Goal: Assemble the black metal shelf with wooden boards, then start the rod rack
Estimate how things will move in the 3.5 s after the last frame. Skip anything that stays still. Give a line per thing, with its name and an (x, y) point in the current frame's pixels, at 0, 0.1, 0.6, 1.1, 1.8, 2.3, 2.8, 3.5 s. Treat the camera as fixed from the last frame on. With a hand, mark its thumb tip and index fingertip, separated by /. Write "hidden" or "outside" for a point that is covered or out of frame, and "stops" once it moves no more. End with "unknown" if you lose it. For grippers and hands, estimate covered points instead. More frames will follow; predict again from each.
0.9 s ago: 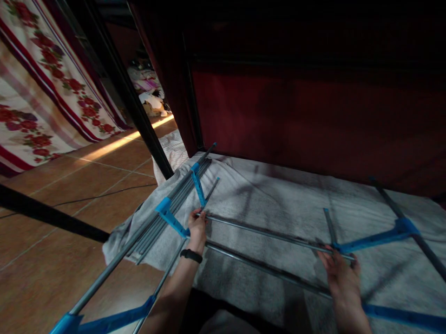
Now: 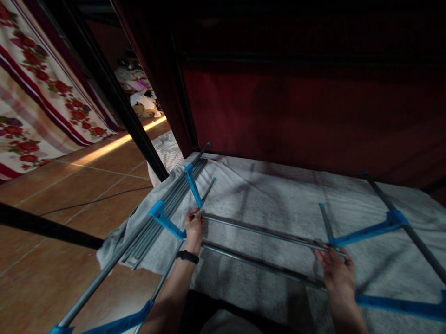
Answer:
gray metal rod: (263, 231) (263, 231) (263, 230) (262, 232) (252, 225) stops
right hand: (331, 250)/(340, 250) (329, 250)/(338, 251) (330, 251)/(335, 250) (327, 252)/(336, 247) (324, 240)/(330, 242) (321, 240)/(325, 244) (319, 238)/(323, 245) (318, 238)/(318, 240)

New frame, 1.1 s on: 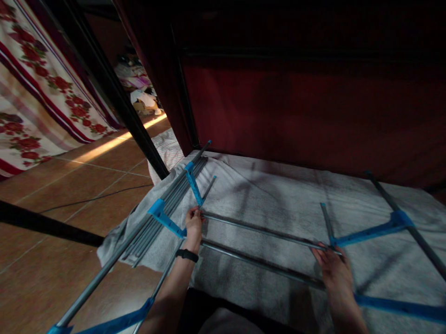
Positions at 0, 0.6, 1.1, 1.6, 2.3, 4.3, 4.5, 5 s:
gray metal rod: (263, 231) (253, 224) (252, 223) (254, 221) (253, 222) (259, 226) stops
right hand: (329, 252)/(337, 248) (326, 241)/(332, 243) (323, 240)/(326, 245) (321, 239)/(325, 245) (320, 238)/(320, 240) unknown

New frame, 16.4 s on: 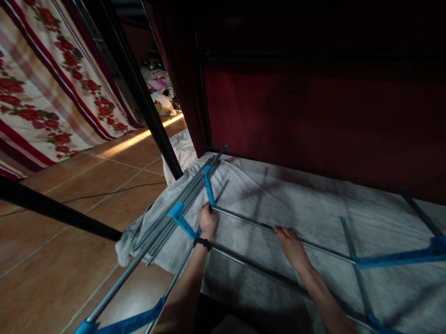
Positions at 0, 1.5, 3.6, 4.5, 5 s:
right hand: (285, 240)/(273, 230) (282, 238)/(273, 230) (266, 231)/(268, 233) (285, 236)/(288, 238) (284, 235)/(287, 235)

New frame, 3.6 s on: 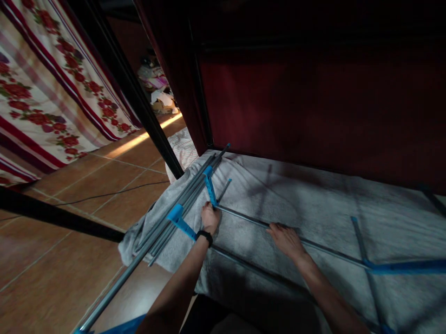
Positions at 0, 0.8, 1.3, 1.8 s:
rack side frame with blue brackets: hidden (178, 218) (176, 218) (186, 204)
right hand: (269, 231)/(271, 233) (290, 236)/(292, 238) (288, 235)/(291, 235) (323, 252)/(317, 247)

